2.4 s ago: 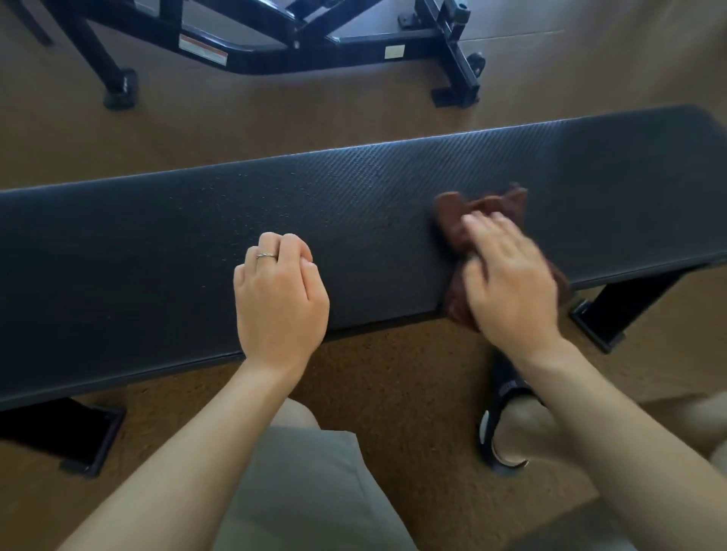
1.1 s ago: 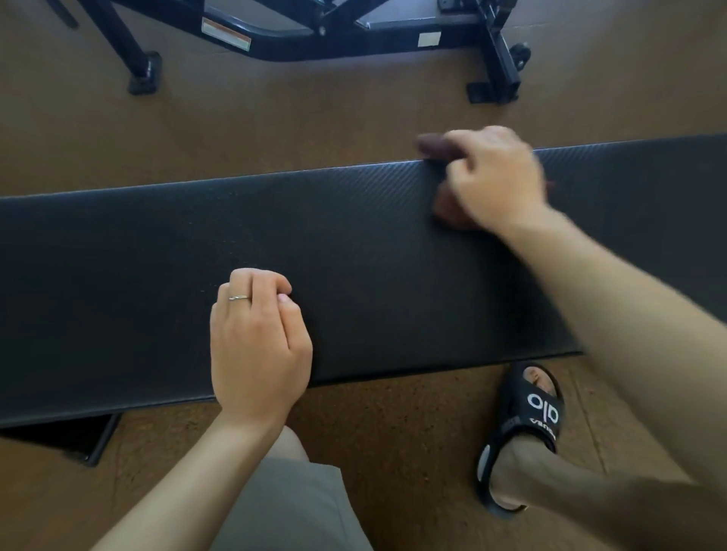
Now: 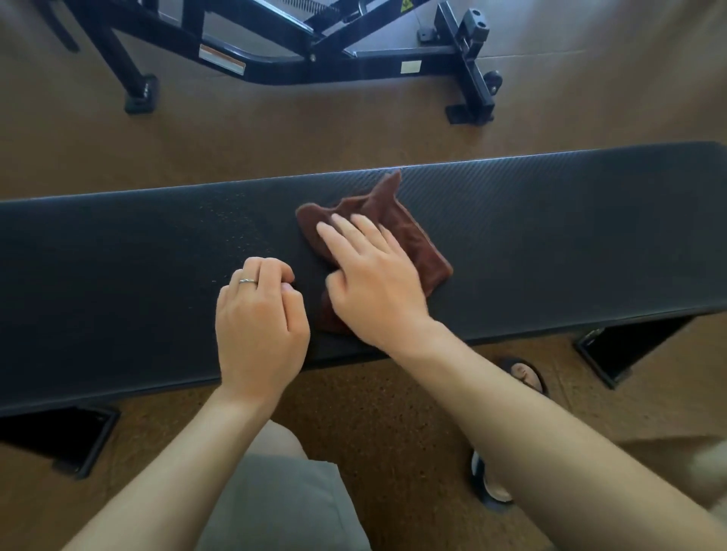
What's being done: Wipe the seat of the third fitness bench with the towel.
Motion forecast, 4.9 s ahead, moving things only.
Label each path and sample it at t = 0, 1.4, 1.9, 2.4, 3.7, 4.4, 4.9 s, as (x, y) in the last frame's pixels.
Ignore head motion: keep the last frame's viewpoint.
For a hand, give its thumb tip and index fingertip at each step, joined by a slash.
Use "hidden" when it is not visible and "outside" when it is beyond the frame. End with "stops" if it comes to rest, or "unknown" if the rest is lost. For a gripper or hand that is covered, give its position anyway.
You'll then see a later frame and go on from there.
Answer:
brown towel: (373, 250) (321, 305) (273, 295) (308, 305) (323, 199) (305, 190) (212, 202)
left hand: (282, 282)/(290, 282) (168, 298)/(186, 291) (95, 301)/(121, 297) (91, 313)/(114, 305) (97, 311)/(122, 309) stops
right hand: (337, 273)/(325, 232) (304, 336)/(287, 290) (252, 382)/(207, 310) (306, 383)/(267, 316) (296, 203)/(285, 179) (279, 181)/(278, 175) (161, 197)/(163, 184)

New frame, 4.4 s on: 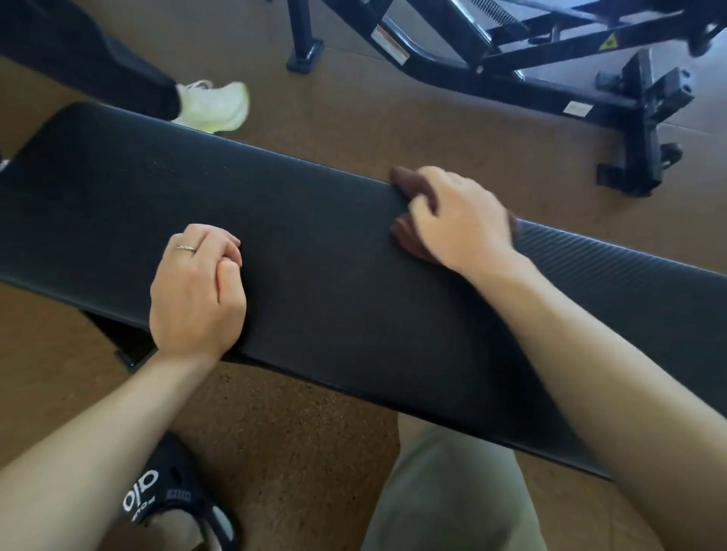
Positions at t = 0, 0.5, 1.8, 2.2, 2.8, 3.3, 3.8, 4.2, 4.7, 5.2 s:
brown towel: (443, 216) (346, 193) (162, 244) (155, 260) (140, 267) (155, 283) (71, 217) (82, 167) (252, 165) (251, 162)
left hand: (217, 261)/(236, 267) (219, 259)/(236, 267) (59, 215)/(81, 219) (47, 210)/(83, 219) outside/(18, 183) outside/(7, 187) outside outside outside outside
right hand: (422, 198)/(420, 189) (306, 172)/(311, 159) (112, 258)/(127, 217) (105, 275)/(125, 231) (89, 306)/(94, 257) (136, 337)/(114, 278) (28, 241)/(31, 209) (32, 172)/(31, 145) (219, 137)/(229, 137) (226, 136)/(239, 135)

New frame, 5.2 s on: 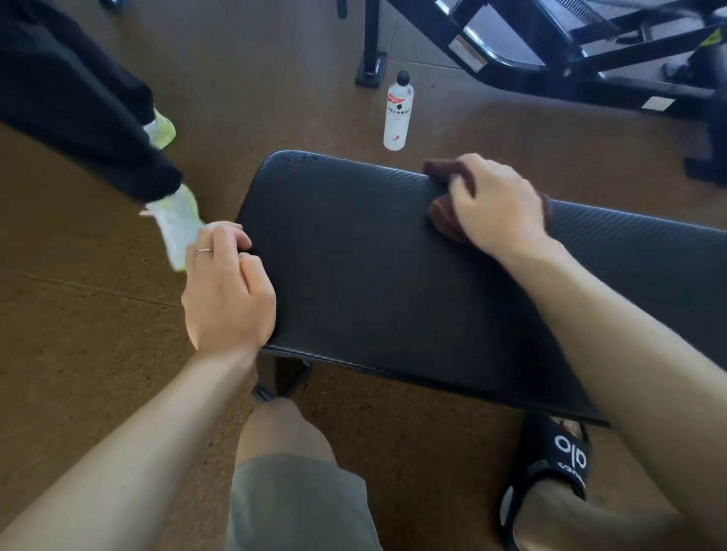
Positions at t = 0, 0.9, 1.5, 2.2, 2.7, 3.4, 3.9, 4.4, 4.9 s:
brown towel: (479, 202) (382, 235) (336, 215) (404, 191) (256, 271) (308, 311) (270, 206) (453, 200) (193, 234)
left hand: (236, 257)/(244, 248) (237, 257)/(243, 250) (233, 256)/(241, 251) (228, 261)/(234, 249) (136, 298)/(176, 289) (161, 271)/(230, 287) (182, 257)/(241, 276) (193, 252)/(230, 262) (140, 157)/(166, 180)
right hand: (459, 178)/(457, 174) (346, 233)/(338, 204) (299, 215)/(288, 188) (368, 158)/(372, 161) (215, 313)/(195, 302) (316, 367)/(279, 359) (227, 204)/(227, 208) (426, 181)/(425, 178) (198, 199)/(178, 182)

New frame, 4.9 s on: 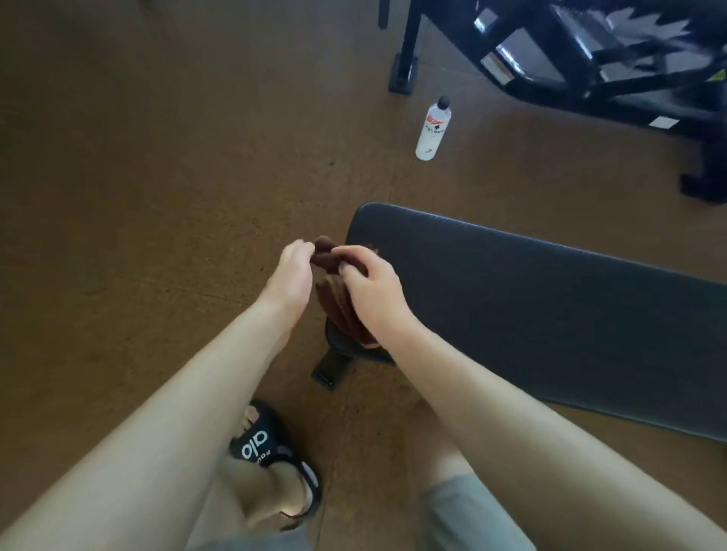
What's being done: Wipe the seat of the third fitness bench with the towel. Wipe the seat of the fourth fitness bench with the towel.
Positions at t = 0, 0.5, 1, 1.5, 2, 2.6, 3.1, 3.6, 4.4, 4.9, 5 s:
brown towel: (341, 291) outside hidden outside outside outside outside outside outside outside outside

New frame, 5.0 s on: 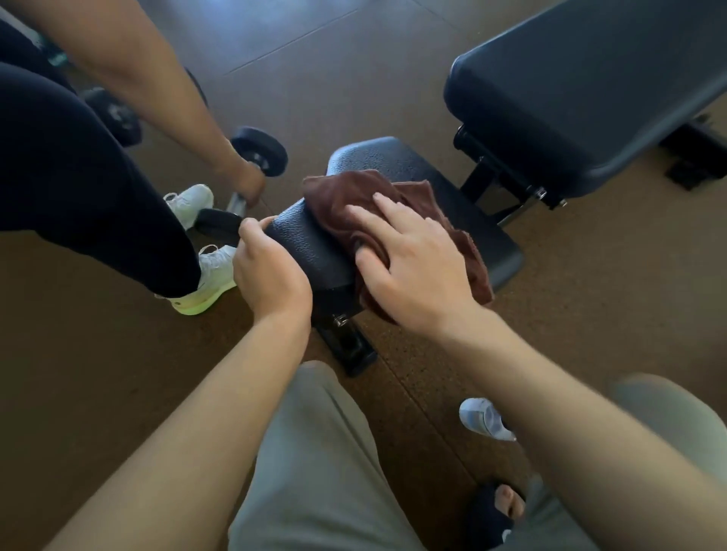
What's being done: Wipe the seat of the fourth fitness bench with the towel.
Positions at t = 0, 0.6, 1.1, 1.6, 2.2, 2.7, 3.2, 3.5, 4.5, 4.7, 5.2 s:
brown towel: (395, 236) (393, 243) (453, 254) (353, 175) (475, 229) (373, 221) (426, 176) outside (629, 81) (605, 58) (612, 86)
left hand: (247, 226)/(283, 214) (246, 229)/(281, 214) (247, 231)/(282, 214) (243, 227)/(277, 212) (250, 227)/(287, 215) (252, 223)/(283, 215) (339, 163)/(316, 135) (560, 106)/(541, 63) (579, 79)/(556, 91) (583, 76)/(552, 81) (581, 73)/(540, 75)
right hand: (363, 246)/(351, 209) (374, 252)/(367, 216) (423, 275)/(422, 231) (305, 161)/(306, 183) (473, 210)/(479, 192) (338, 226)/(342, 200) (437, 154)/(421, 158) outside (621, 107)/(582, 87) (589, 59)/(558, 42) (607, 89)/(574, 67)

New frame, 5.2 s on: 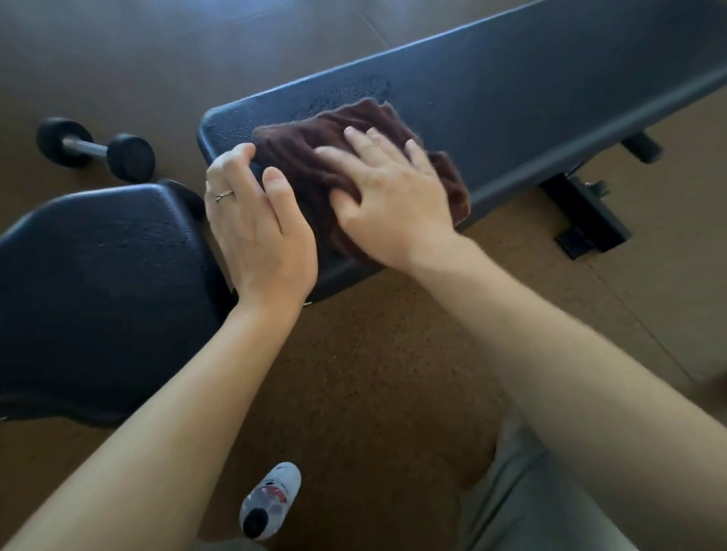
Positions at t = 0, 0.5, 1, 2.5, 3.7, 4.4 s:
brown towel: (357, 176) (367, 175) (411, 121) (378, 136) (291, 207) (520, 117)
left hand: (263, 170)/(254, 156) (265, 171)/(247, 145) (295, 170)/(267, 134) (405, 129)/(406, 101) (284, 204)/(250, 164) (559, 116)/(550, 96)
right hand: (336, 183)/(323, 146) (336, 207)/(307, 168) (381, 126)/(358, 94) (480, 71)/(460, 74) (479, 71)/(458, 86) (621, 53)/(597, 55)

